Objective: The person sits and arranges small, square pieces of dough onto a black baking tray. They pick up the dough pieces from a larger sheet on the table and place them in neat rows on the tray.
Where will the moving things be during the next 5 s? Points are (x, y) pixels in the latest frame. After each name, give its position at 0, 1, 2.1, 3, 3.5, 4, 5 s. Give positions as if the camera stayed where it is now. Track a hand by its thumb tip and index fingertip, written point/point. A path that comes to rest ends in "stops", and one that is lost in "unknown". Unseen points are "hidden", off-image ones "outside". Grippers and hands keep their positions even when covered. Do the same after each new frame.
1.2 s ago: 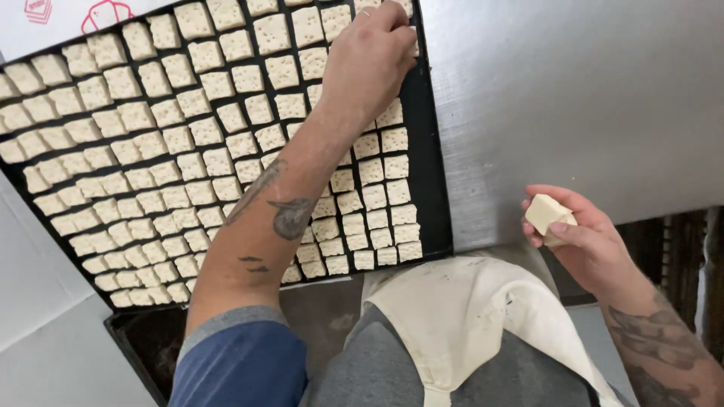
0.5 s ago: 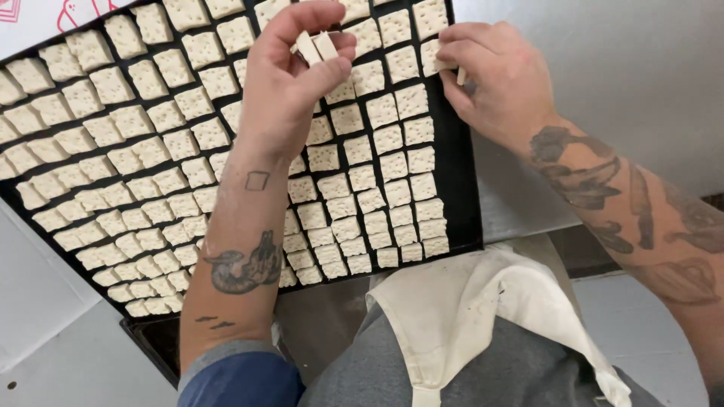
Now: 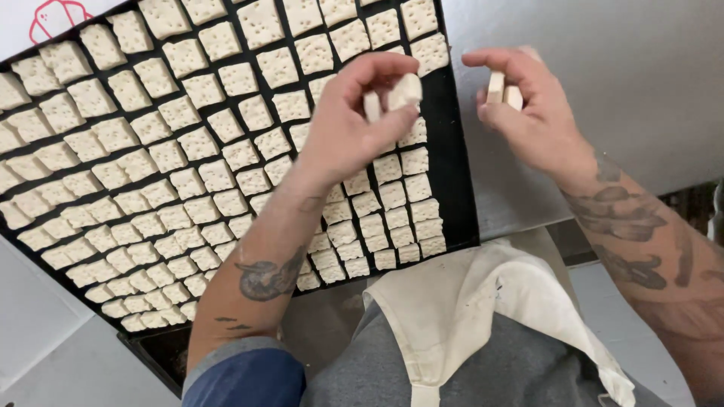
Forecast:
square dough piece: (405, 92) (443, 88) (440, 100) stops
square dough piece: (496, 87) (443, 118) (446, 128) stops
square dough piece: (372, 107) hidden (450, 142) (452, 156) stops
square dough piece: (514, 98) hidden (445, 175) (452, 181) stops
square dough piece: hidden hidden hidden hidden outside (636, 146) (465, 204)
square dough piece: hidden hidden hidden hidden outside outside (459, 228)
left hand: (412, 111)/(414, 73) (442, 98)/(427, 107) (449, 153)/(444, 156) (644, 92)/(658, 75) outside (643, 171)/(645, 115) (459, 208)/(458, 210)
right hand: (486, 106)/(468, 61) (452, 130)/(442, 126) (447, 183)/(445, 177) (710, 106)/(707, 77) outside outside (473, 239)/(465, 233)

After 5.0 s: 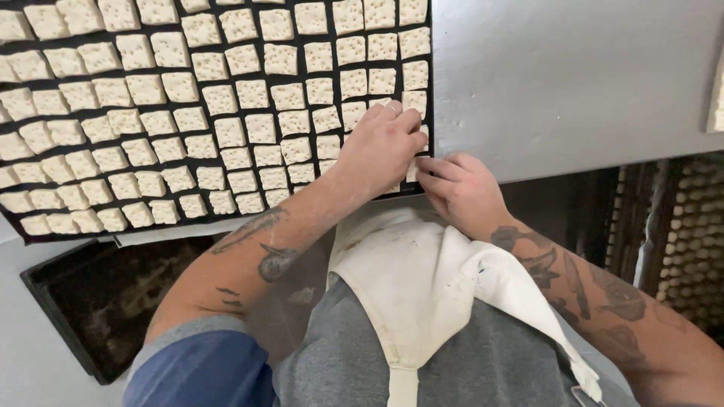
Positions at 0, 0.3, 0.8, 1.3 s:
black baking tray: (221, 96) (221, 96) (221, 96) (190, 66)
left hand: (416, 141)/(415, 146) (413, 128)/(418, 127) (390, 141)/(387, 123) outside
right hand: (425, 183)/(418, 177) (425, 188)/(416, 180) (441, 175)/(440, 159) (438, 129)/(445, 127)

